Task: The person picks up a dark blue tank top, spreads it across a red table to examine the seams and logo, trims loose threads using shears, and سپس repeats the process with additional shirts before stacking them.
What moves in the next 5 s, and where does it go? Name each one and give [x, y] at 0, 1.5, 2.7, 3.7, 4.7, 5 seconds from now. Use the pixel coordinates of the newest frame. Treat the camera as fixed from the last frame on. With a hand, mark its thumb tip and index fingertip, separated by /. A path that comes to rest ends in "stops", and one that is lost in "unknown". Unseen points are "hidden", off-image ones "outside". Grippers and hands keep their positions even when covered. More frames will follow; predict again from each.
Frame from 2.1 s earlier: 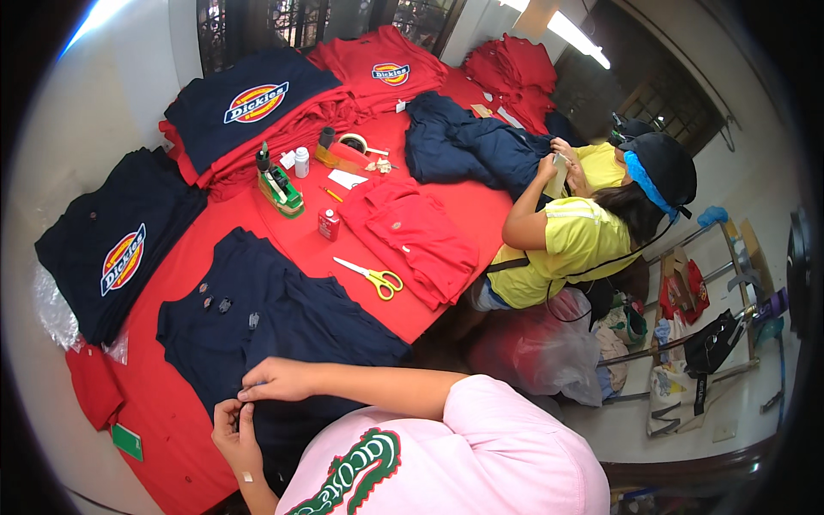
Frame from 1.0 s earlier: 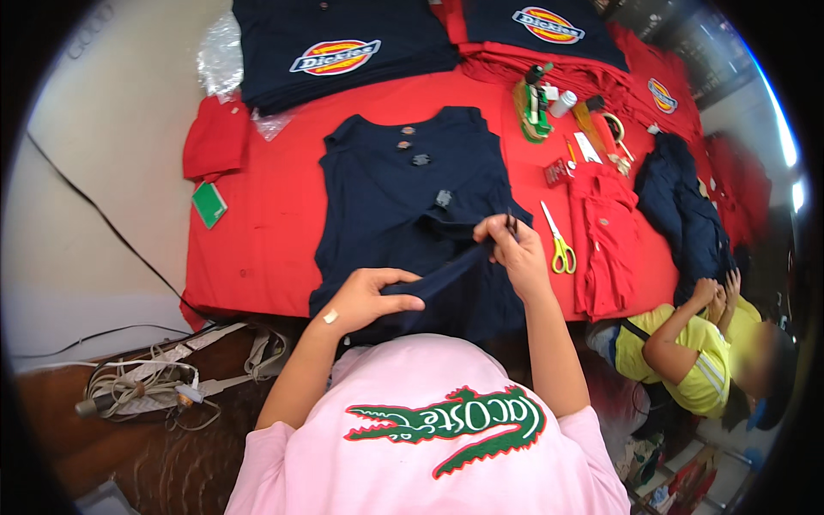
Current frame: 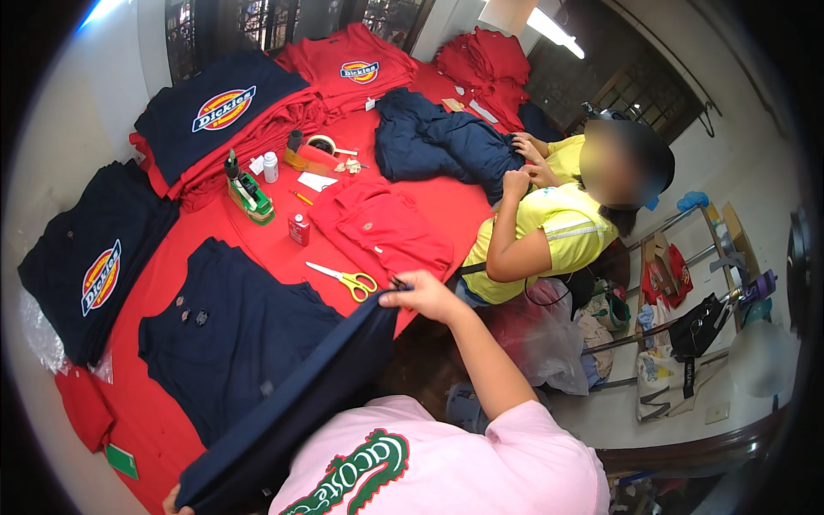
navy Dickies tank top: [264, 380] [233, 348] [229, 352] [216, 330] [204, 337] [220, 344]
blue thread snips: [399, 285] [380, 318] [365, 306] hidden [342, 297] [342, 297]
left hand: [181, 510]/[173, 483] [253, 446]/[226, 428] [216, 467]/[212, 461] [224, 399]/[193, 383] [237, 411]/[206, 399] [195, 470]/[184, 473]
right hand: [380, 301]/[392, 303] [371, 317]/[366, 310] [361, 312]/[359, 306] [326, 320]/[312, 308] [281, 329]/[279, 327] [339, 387]/[336, 387]

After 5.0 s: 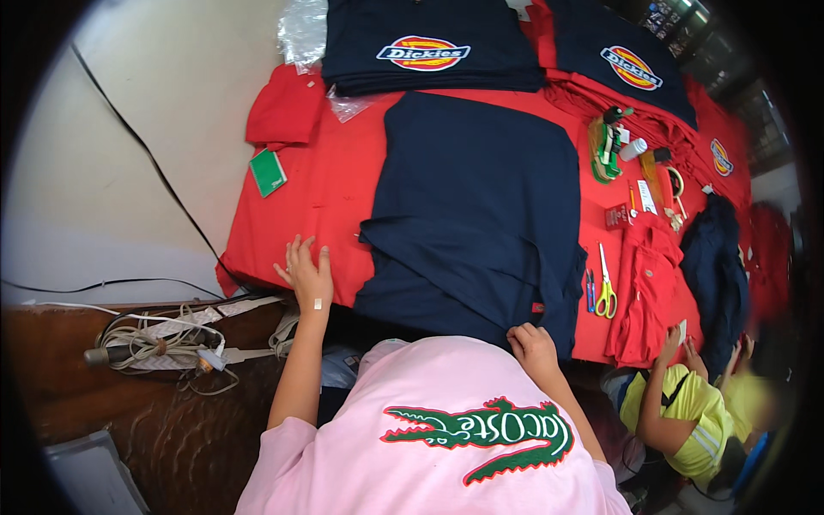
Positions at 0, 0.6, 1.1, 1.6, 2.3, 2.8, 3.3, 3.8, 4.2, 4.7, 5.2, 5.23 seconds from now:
navy Dickies tank top: [476, 206] [477, 195] [501, 210] [496, 210] [489, 214] [497, 194] [471, 224] [479, 218] [472, 208] [531, 248] [532, 250] [506, 239]
left hand: [328, 249]/[313, 239] [465, 292]/[471, 278] [436, 296]/[438, 288] [482, 263]/[481, 257] [430, 277]/[427, 273] [457, 255]/[459, 254] [450, 239]/[418, 176] [421, 187]/[422, 173] [435, 210]/[478, 164] [462, 231]/[499, 241] [366, 264]/[346, 235] [341, 257]/[322, 227]
right hand: [513, 338]/[513, 336] [491, 262]/[492, 250] [576, 230]/[581, 212] [469, 291]/[470, 282] [590, 329]/[606, 317] [517, 202]/[516, 166] [467, 220]/[460, 223] [550, 199]/[546, 173] [506, 206]/[514, 186] [610, 238]/[558, 184] [674, 290]/[674, 244] [666, 292]/[668, 247]

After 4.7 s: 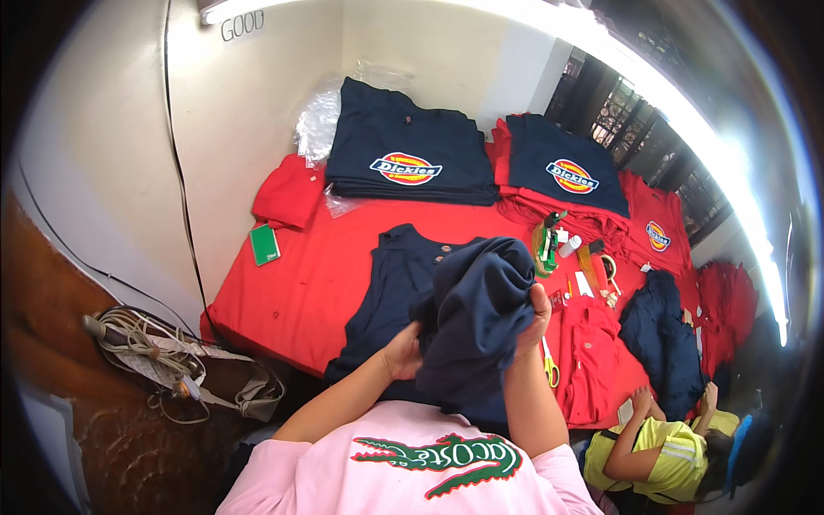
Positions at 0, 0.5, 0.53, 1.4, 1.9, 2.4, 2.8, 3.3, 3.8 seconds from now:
navy Dickies tank top: [476, 315] [473, 306] [455, 298] [493, 308] [518, 216] [433, 315] [428, 324] [423, 327] [428, 332]
left hand: [422, 311]/[451, 321] [353, 317]/[337, 296] [333, 310]/[320, 287] [139, 178]/[174, 196] [164, 196]/[163, 173] [320, 393]/[320, 383] [324, 383]/[321, 373] [305, 383]/[304, 386] [308, 419]/[305, 409]
right hand: [530, 291]/[491, 259] [591, 324]/[585, 292] [585, 327]/[580, 295] [731, 340]/[738, 332] [724, 293]/[734, 270] [516, 432]/[515, 423] [516, 412]/[516, 399] [530, 409]/[532, 403] [518, 435]/[518, 429]

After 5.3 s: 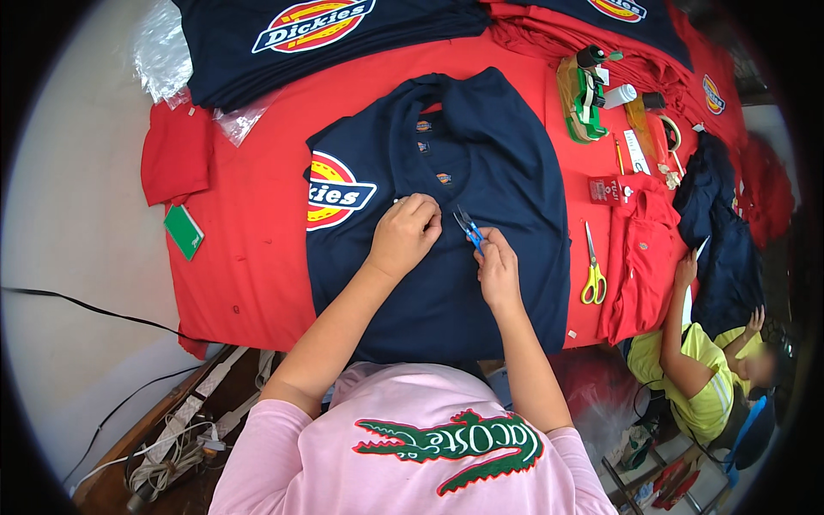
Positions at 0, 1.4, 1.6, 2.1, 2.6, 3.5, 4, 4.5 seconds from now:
navy Dickies tank top: [438, 232] [437, 233] [437, 236] [471, 265] [439, 422] [419, 213] [426, 241] [430, 240]
blue thread snips: [471, 230] [589, 268] [584, 274] stops
left hand: [434, 217]/[433, 214] [299, 302]/[296, 297] [323, 306]/[315, 305] [452, 363]/[422, 316] [246, 467]/[249, 459] [385, 395]/[386, 380] [318, 279]/[314, 278] [325, 309]/[324, 275]
right hand: [486, 241]/[473, 240] [571, 272]/[585, 260] [452, 323]/[441, 297] [508, 399]/[498, 381] [711, 432]/[709, 403] [534, 294]/[549, 271] [551, 319]/[545, 314] [540, 317]/[540, 330]

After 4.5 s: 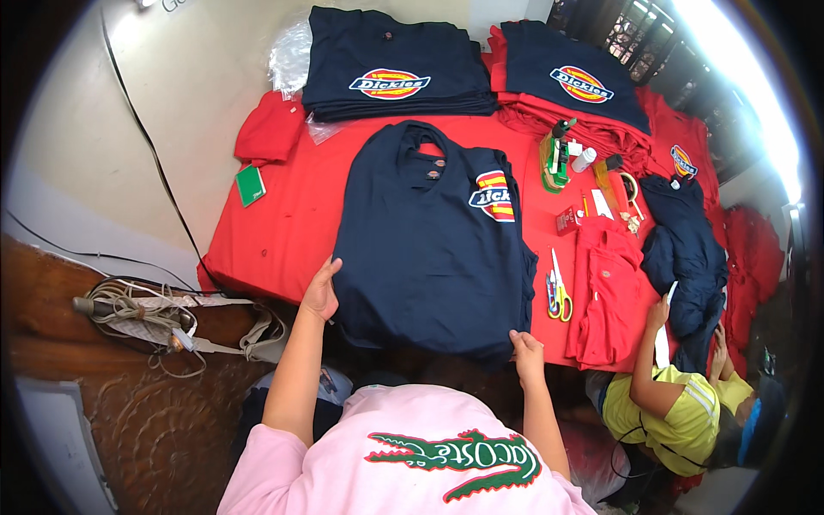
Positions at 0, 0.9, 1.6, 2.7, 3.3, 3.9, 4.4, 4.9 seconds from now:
small green spiral notebook: [250, 185] [250, 185] [250, 185] [355, 203] [403, 227] stops
left hand: [341, 259]/[345, 247] [412, 282]/[402, 239] [394, 266]/[382, 233] [358, 215]/[349, 207] [405, 277]/[407, 235] [398, 283]/[405, 241] [388, 269]/[403, 247] [385, 265]/[399, 249]
right hand: [513, 333]/[513, 347] [429, 277]/[441, 246] [467, 267]/[480, 240] [482, 270]/[487, 244] [476, 266]/[483, 241] stops

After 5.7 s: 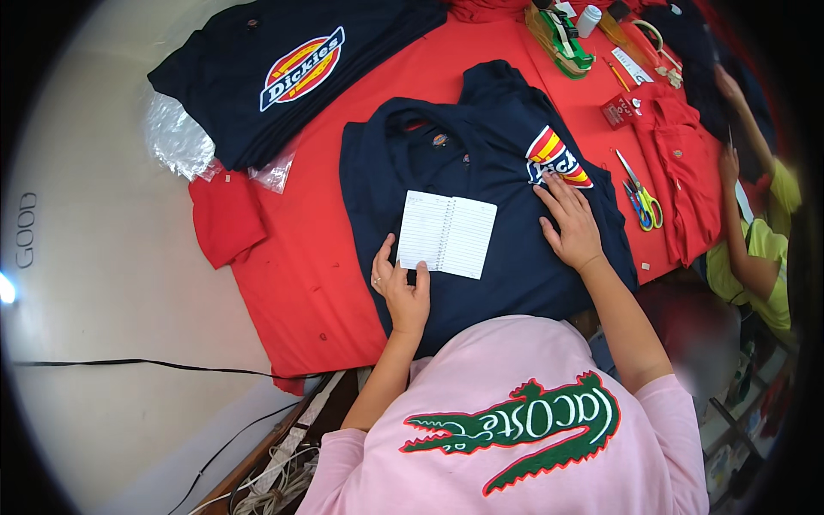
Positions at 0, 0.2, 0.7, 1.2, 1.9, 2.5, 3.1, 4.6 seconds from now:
blue thread snips: [637, 205] [637, 205] [637, 205] [637, 205] [637, 205] [637, 205] [637, 205] [642, 184]
small green spiral notebook: [447, 234] [447, 234] [448, 234] [286, 282] [251, 287] stops
left hand: [422, 265]/[415, 248] [420, 264]/[407, 248] [419, 242]/[413, 243] [291, 296]/[277, 300] [284, 266]/[257, 269] [387, 294]/[383, 296] [308, 232]/[294, 226] [490, 319]/[494, 317]

